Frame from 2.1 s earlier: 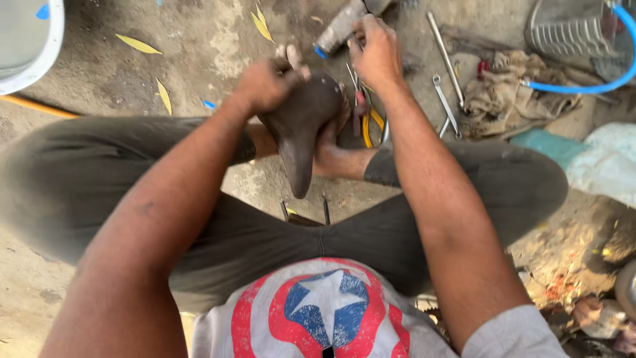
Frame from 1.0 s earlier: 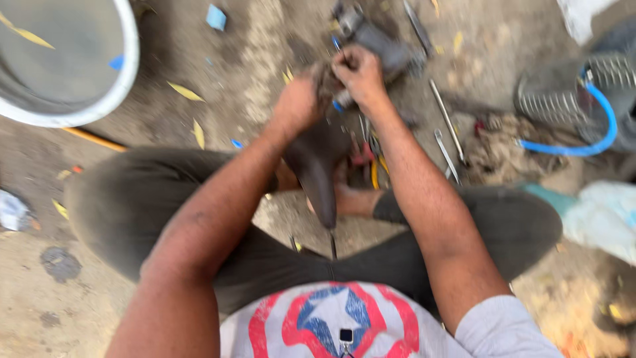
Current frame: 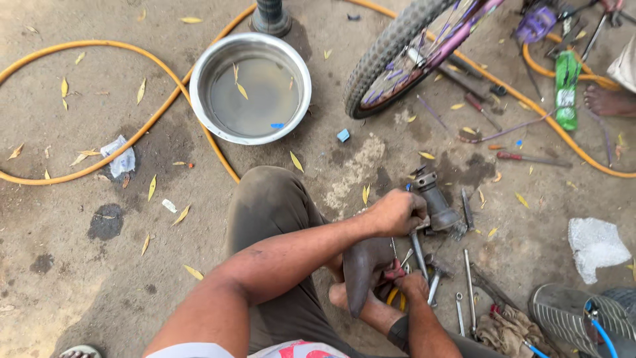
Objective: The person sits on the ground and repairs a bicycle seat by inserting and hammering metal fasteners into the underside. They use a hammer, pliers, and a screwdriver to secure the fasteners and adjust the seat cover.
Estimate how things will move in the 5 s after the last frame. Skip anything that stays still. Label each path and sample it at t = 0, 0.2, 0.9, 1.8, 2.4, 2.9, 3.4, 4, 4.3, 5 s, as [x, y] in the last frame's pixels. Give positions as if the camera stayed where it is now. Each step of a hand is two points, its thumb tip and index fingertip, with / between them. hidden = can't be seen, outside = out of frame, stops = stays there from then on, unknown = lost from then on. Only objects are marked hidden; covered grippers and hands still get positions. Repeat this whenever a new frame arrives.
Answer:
brown bicycle seat: [364, 266] [364, 266] [364, 266] [364, 266] [363, 256] [356, 254] [356, 255] [357, 254] [356, 254] [365, 262]
yellow-handled pliers: [396, 294] [418, 295] [453, 260] [456, 258] [404, 255] [395, 252] [395, 252] [395, 251] [394, 251] [399, 249]
left hand: [415, 221]/[418, 216] [418, 218]/[421, 216] [421, 214]/[422, 209] [429, 226]/[434, 222] [375, 221]/[371, 218] [364, 221]/[361, 218] [366, 223]/[361, 221] [366, 224]/[361, 221] [364, 225]/[355, 220] [365, 247]/[362, 228]
right hand: [389, 274]/[411, 278] [415, 261]/[421, 268] [427, 255]/[422, 256] [429, 254]/[438, 254] [388, 255]/[379, 261] [378, 257]/[373, 264] [379, 257]/[373, 264] [379, 257]/[373, 263] [379, 257]/[373, 264] [388, 262]/[405, 252]

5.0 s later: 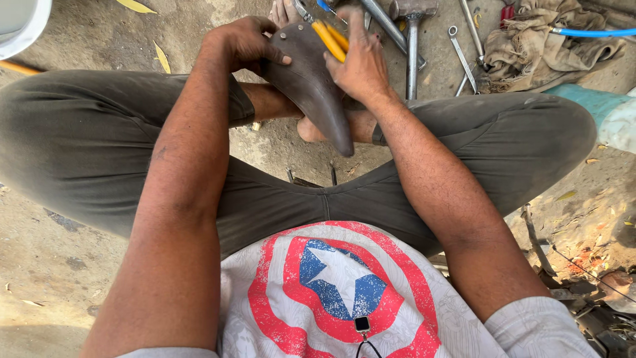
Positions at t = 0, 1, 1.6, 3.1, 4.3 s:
brown bicycle seat: [306, 76] [320, 66] [355, 19] [317, 8] outside
yellow-handled pliers: [324, 33] [385, 11] [432, 32] stops
red T-handle screwdriver: [343, 22] [343, 22] hidden [388, 33] [383, 26]
left hand: [288, 59]/[276, 30] [297, 59]/[296, 10] outside outside outside
right hand: [330, 55]/[343, 25] [364, 42]/[389, 26] [375, 20]/outside [376, 36]/[387, 40] [371, 35]/[371, 24]

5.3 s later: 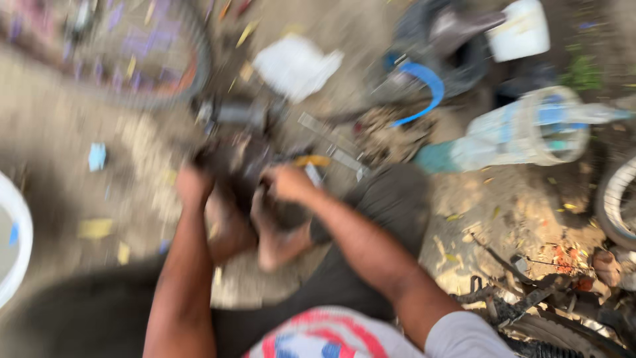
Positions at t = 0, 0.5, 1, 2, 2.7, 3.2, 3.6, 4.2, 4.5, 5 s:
brown bicycle seat: [237, 167] [237, 168] [235, 180] stops
thin metal flat screwdriver: hidden hidden hidden [259, 150] [254, 155] [248, 152] [246, 152] [246, 154] [248, 153] [251, 150]
left hand: [207, 165]/[198, 164] [199, 168]/[192, 145] [196, 182]/[189, 166] [195, 178]/[191, 163] [197, 179]/[192, 165] [195, 179]/[192, 168] [196, 179]/[190, 168] [195, 179]/[188, 168] [217, 166]/[216, 144] [240, 184]/[242, 148]
right hand: [269, 189]/[262, 178] [277, 183]/[271, 174] [274, 178]/[269, 171] [273, 154]/[270, 147] [265, 156]/[265, 151] [261, 148]/[258, 148] [259, 148]/[256, 149] [259, 150]/[256, 150] [251, 145]/[246, 140] [260, 144]/[257, 144]

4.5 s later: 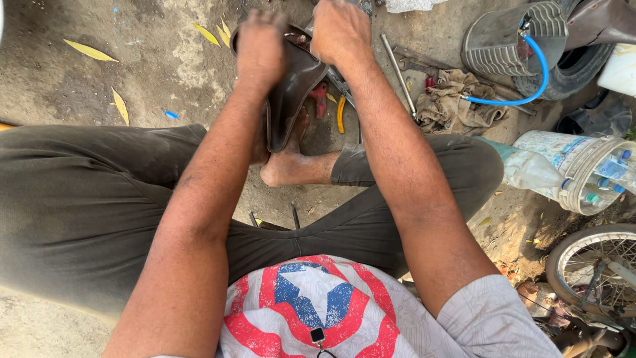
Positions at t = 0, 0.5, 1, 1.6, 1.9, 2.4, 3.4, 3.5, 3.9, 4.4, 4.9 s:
brown bicycle seat: [292, 78] [288, 71] [290, 71] [291, 71] [284, 68] [275, 62] [287, 69] [286, 68] [281, 76] [282, 71] [285, 70]
small steel-handled hammer: [362, 124] [362, 124] [362, 124] [362, 124] [362, 124] [362, 124] [362, 124] [362, 124] [362, 124] [362, 124] [360, 79]
thin metal flat screwdriver: [318, 46] [322, 45] hidden hidden hidden hidden [317, 32] [317, 34] [319, 81] hidden hidden
left hand: [271, 43]/[283, 12] [285, 78]/[309, 35] [285, 78]/[309, 37] [290, 72]/[308, 34] [310, 52]/[307, 44] [309, 48]/[310, 41] [254, 29]/[249, 9] [254, 30]/[248, 11] [248, 44]/[228, 38] [243, 44]/[229, 30] [249, 36]/[237, 29]
right hand: [328, 39]/[323, 29] [337, 43]/[333, 42] [331, 37]/[330, 38] [327, 39]/[328, 34] unknown

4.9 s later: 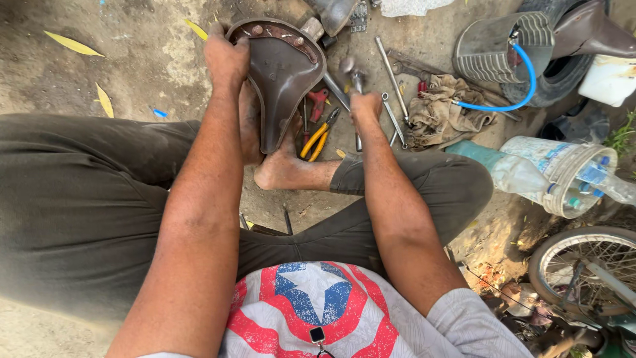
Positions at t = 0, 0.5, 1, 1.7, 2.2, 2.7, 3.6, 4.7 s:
brown bicycle seat: [279, 70] [283, 73] [282, 69] [284, 67] [286, 69] [287, 68] [291, 44] [337, 19]
small steel-handled hammer: [355, 82] [323, 58] [318, 50] [330, 29] [324, 45] [324, 43] [359, 81] hidden
left hand: [243, 34]/[231, 26] [241, 35]/[228, 22] [246, 33]/[230, 22] [246, 33]/[234, 28] [249, 33]/[238, 28] [249, 39]/[239, 34] [250, 11]/[243, 11] outside/[273, 15]
right hand: [346, 85]/[352, 94] [328, 69]/[328, 86] [327, 56]/[327, 83] [338, 44]/[333, 69] [325, 50]/[327, 78] [322, 51]/[328, 75] [342, 70]/[356, 82] [313, 100]/[378, 44]

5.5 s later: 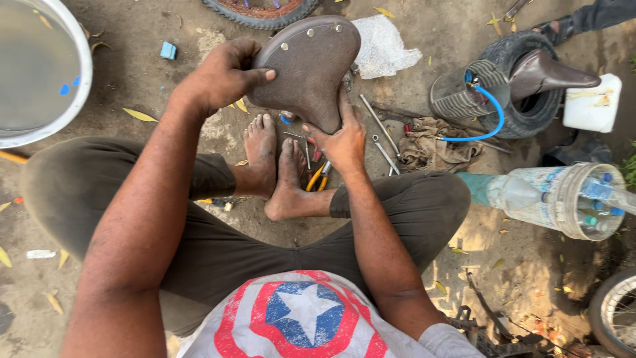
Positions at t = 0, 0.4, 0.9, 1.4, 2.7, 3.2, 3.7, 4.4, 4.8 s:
brown bicycle seat: [307, 70] [297, 73] [273, 85] [269, 91] [300, 102] [279, 112] [262, 119] [272, 138] [278, 157]
red T-handle screwdriver: [314, 149] [314, 149] [314, 149] [314, 149] [314, 149] [314, 149] [315, 145] [332, 114] [317, 117]
left hand: [274, 76]/[268, 67] [269, 50]/[257, 70] [263, 45]/[254, 53] [256, 45]/[261, 49] [266, 73]/[253, 55] unknown
right hand: [305, 130]/[344, 83] [297, 134]/[335, 82] [287, 144]/[315, 88] [287, 147]/[308, 91] [323, 139]/[295, 131] [321, 117]/[325, 112] [312, 152]/[325, 139] [330, 109]/[336, 102] [308, 121]/[313, 115]

